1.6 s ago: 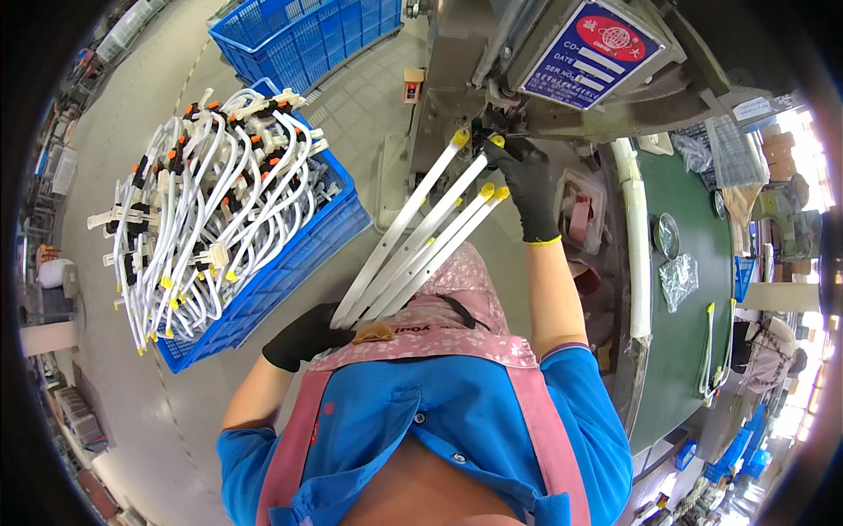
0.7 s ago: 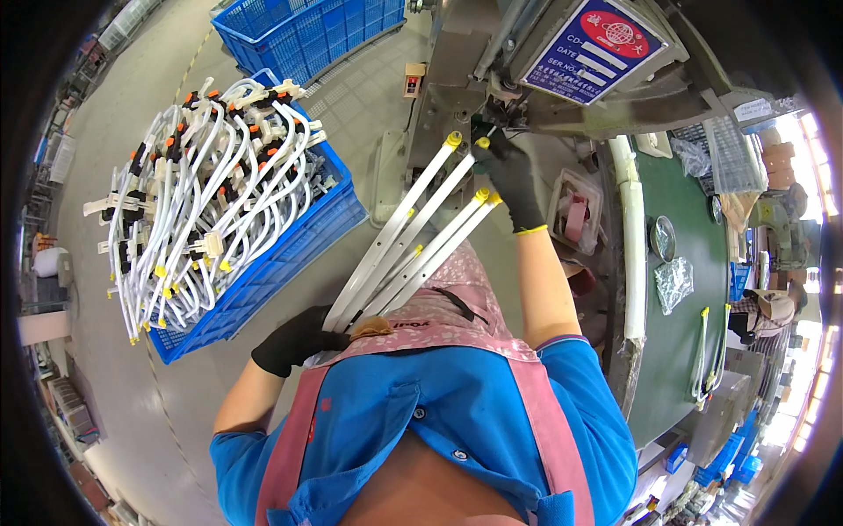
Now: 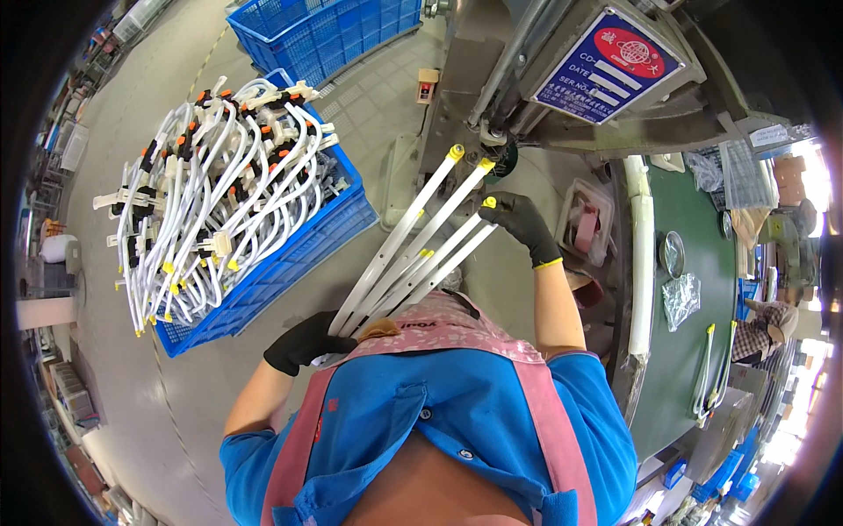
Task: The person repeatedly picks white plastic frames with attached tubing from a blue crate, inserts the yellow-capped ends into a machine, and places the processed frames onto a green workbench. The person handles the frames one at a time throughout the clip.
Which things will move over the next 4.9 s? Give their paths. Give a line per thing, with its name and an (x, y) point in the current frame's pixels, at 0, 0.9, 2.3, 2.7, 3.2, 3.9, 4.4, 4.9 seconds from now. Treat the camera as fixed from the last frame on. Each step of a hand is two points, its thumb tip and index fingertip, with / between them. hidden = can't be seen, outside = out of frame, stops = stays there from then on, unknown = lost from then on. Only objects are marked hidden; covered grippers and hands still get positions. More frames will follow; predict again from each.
bundle of white bent tubes with yellow caps: (406, 260) (401, 248) (408, 254) (400, 258) (404, 261) (404, 258) (372, 248) (371, 250)
left hand: (355, 341)/(366, 322) (374, 330)/(378, 302) (371, 326)/(375, 306) (367, 336)/(363, 304) (371, 337)/(370, 306) (365, 341)/(369, 309) (338, 344)/(339, 309) (335, 344)/(338, 311)
right hand: (481, 213)/(481, 204) (493, 152)/(492, 145) (478, 140)/(479, 130) (476, 139)/(476, 133) (470, 157)/(470, 149) (513, 198)/(512, 190) (491, 154)/(497, 148) (487, 154)/(493, 144)

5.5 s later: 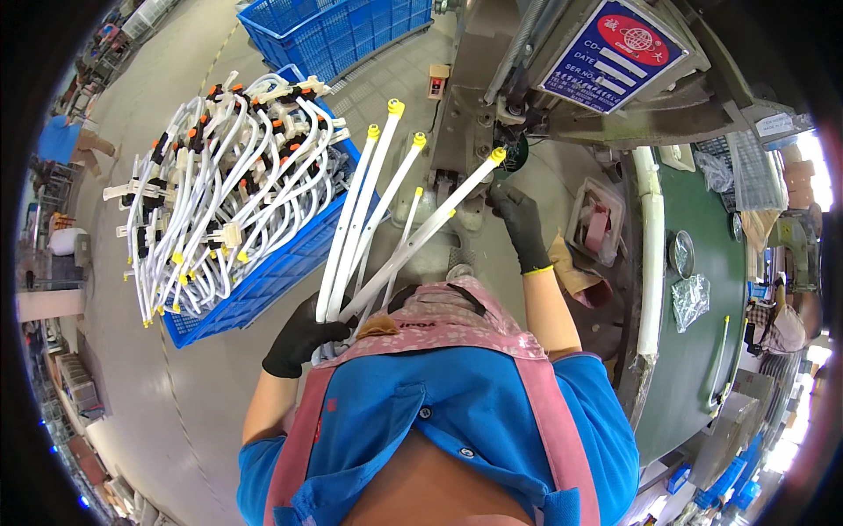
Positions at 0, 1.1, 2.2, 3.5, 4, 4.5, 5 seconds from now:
bundle of white bent tubes with yellow caps: (379, 239) (519, 235) (517, 244) (447, 243) (431, 253) (435, 251) (428, 254)
left hand: (345, 329)/(349, 298) (510, 212)/(523, 167) (391, 321)/(423, 333) (372, 323)/(391, 282) (368, 334)/(378, 296) (379, 335)/(383, 291) (386, 331)/(386, 294)
right hand: (492, 194)/(488, 191) (554, 325)/(503, 330) (573, 209)/(547, 198) (538, 160)/(548, 148) (512, 155)/(505, 146) (503, 157)/(504, 146) (501, 158)/(506, 141)

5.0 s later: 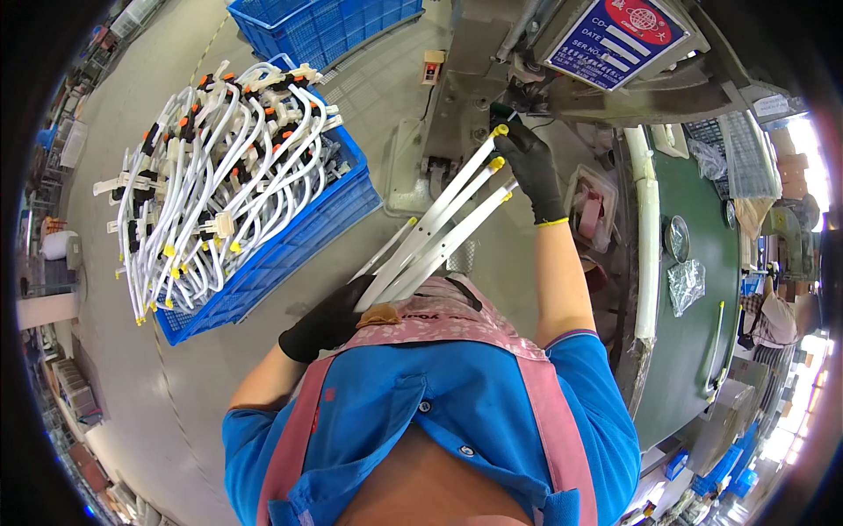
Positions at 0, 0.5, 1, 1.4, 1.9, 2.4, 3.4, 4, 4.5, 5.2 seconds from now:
bundle of white bent tubes with yellow caps: (427, 237) (429, 238) (431, 233) (417, 232) (412, 230) (408, 241) (416, 229) (405, 227) (397, 229) (405, 228)
left hand: (386, 316)/(384, 279) (379, 308)/(383, 275) (387, 313)/(384, 273) (364, 318)/(359, 269) (357, 310)/(355, 268) (352, 313)/(350, 261) (365, 322)/(367, 276) (363, 319)/(362, 276) (356, 324)/(355, 283) (374, 315)/(371, 280)
right hand: (498, 141)/(502, 124) (500, 168)/(499, 158) (508, 155)/(508, 150) (512, 133)/(512, 124) (503, 130)/(507, 122) (490, 131)/(489, 125) (496, 154)/(498, 148) (503, 129)/(506, 118) (488, 135)/(493, 124) (491, 128)/(493, 119)

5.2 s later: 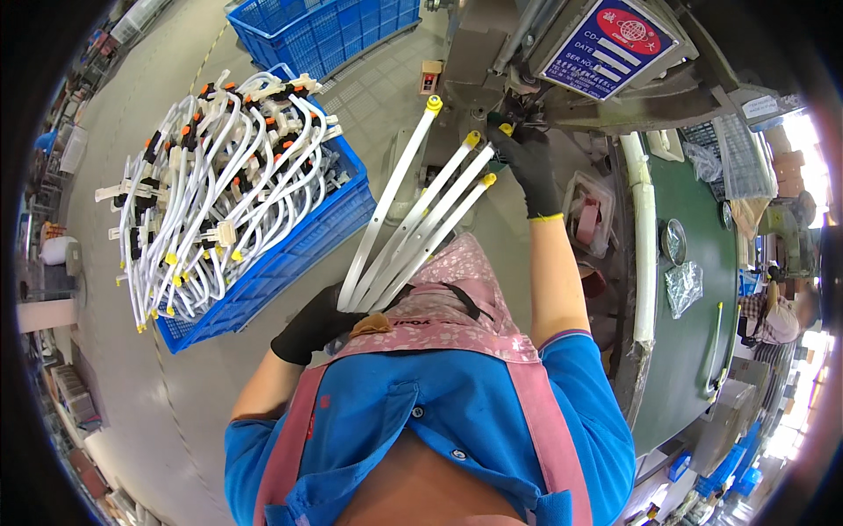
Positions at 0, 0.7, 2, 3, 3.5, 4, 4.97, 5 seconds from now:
bundle of white bent tubes with yellow caps: (406, 237) (396, 237) (395, 227) (398, 232) (383, 246) (399, 241) (411, 240) (412, 238)
left hand: (376, 322)/(372, 288) (358, 328)/(363, 299) (353, 315)/(354, 273) (324, 306)/(328, 283) (332, 304)/(336, 273) (367, 322)/(364, 288) (379, 337)/(377, 291) (382, 338)/(379, 290)
right hand: (489, 138)/(490, 128) (503, 155)/(496, 148) (501, 138)/(506, 129) (468, 132)/(471, 127) (477, 130)/(479, 131) (477, 138)/(479, 137) (492, 198)/(482, 207) (492, 202)/(482, 211)

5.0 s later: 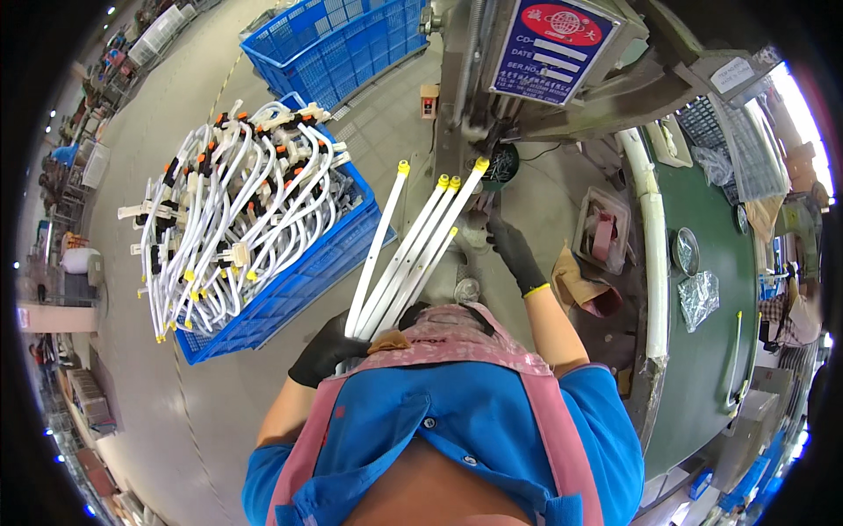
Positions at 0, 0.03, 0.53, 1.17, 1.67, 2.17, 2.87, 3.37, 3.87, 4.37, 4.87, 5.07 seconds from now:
bundle of white bent tubes with yellow caps: (402, 260) (403, 258) (372, 281) (483, 515) outside outside outside outside hidden hidden hidden hidden
white tube frame with black-orange hinge: hidden hidden hidden hidden hidden hidden hidden (154, 227) (158, 200) (149, 146) (126, 92) (197, 38)
white tube frame with black-orange hinge: hidden hidden hidden hidden hidden hidden hidden hidden (189, 185) (189, 185) (163, 222) (157, 221)
left hand: (374, 353)/(376, 309) (376, 354)/(377, 308) (375, 359)/(363, 323) (479, 517)/(460, 517) outside outside (383, 437)/(367, 432) (297, 340)/(291, 332) (172, 220)/(165, 208) (173, 233)/(160, 202) (174, 253)/(171, 255) (167, 255)/(167, 253)
right hand: (491, 217)/(484, 227) (492, 222)/(485, 232) (468, 255)/(459, 270) (533, 422)/(472, 432) (520, 502)/(501, 516) outside (435, 432)/(431, 430) (377, 295)/(376, 303) (238, 208)/(238, 217) (187, 133)/(181, 132) (95, 144)/(103, 106) (167, 89)/(204, 49)

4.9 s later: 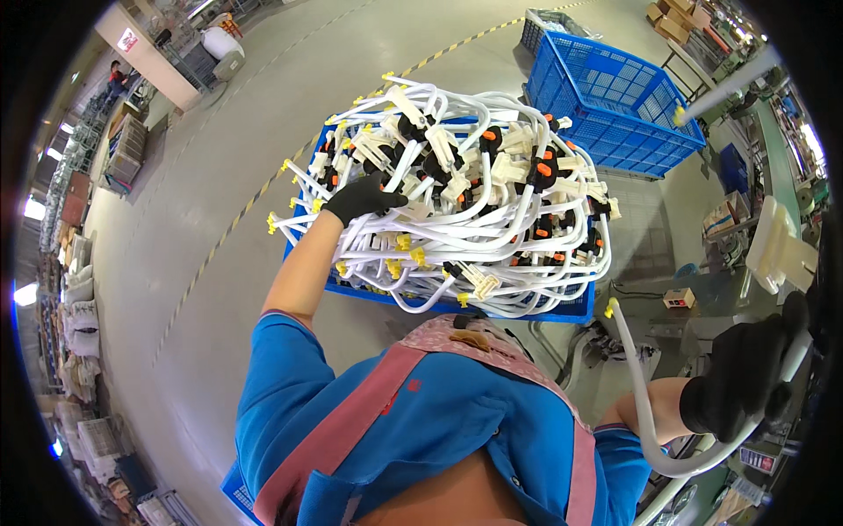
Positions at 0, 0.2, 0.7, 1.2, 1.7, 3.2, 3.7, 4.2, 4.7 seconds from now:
white tube frame with black-orange hinge: (784, 316) (781, 304) (669, 239) (673, 274) (774, 362) outside outside (623, 482) (631, 464)
white tube frame with black-orange hinge: (410, 147) (407, 141) (404, 47) (699, 236) (745, 389) outside (580, 493) (610, 459) (605, 435)
white tube frame with black-orange hinge: hidden hidden hidden hidden (255, 99) outside (583, 508) (608, 464) (603, 422)
left hand: (404, 202)/(387, 188) (394, 194)/(390, 187) (393, 120)/(381, 118) (388, 231)/(375, 201) (249, 152)/(252, 153) outside outside/(586, 505) (559, 481)/(575, 465) (546, 442)/(566, 429)
right hand: (773, 393)/(789, 289) (763, 343)/(764, 280) (644, 263)/(635, 218) (699, 266)/(674, 207) (784, 385)/(775, 400) outside (589, 498)/(600, 488) (583, 469)/(584, 465) (663, 446)/(670, 437)

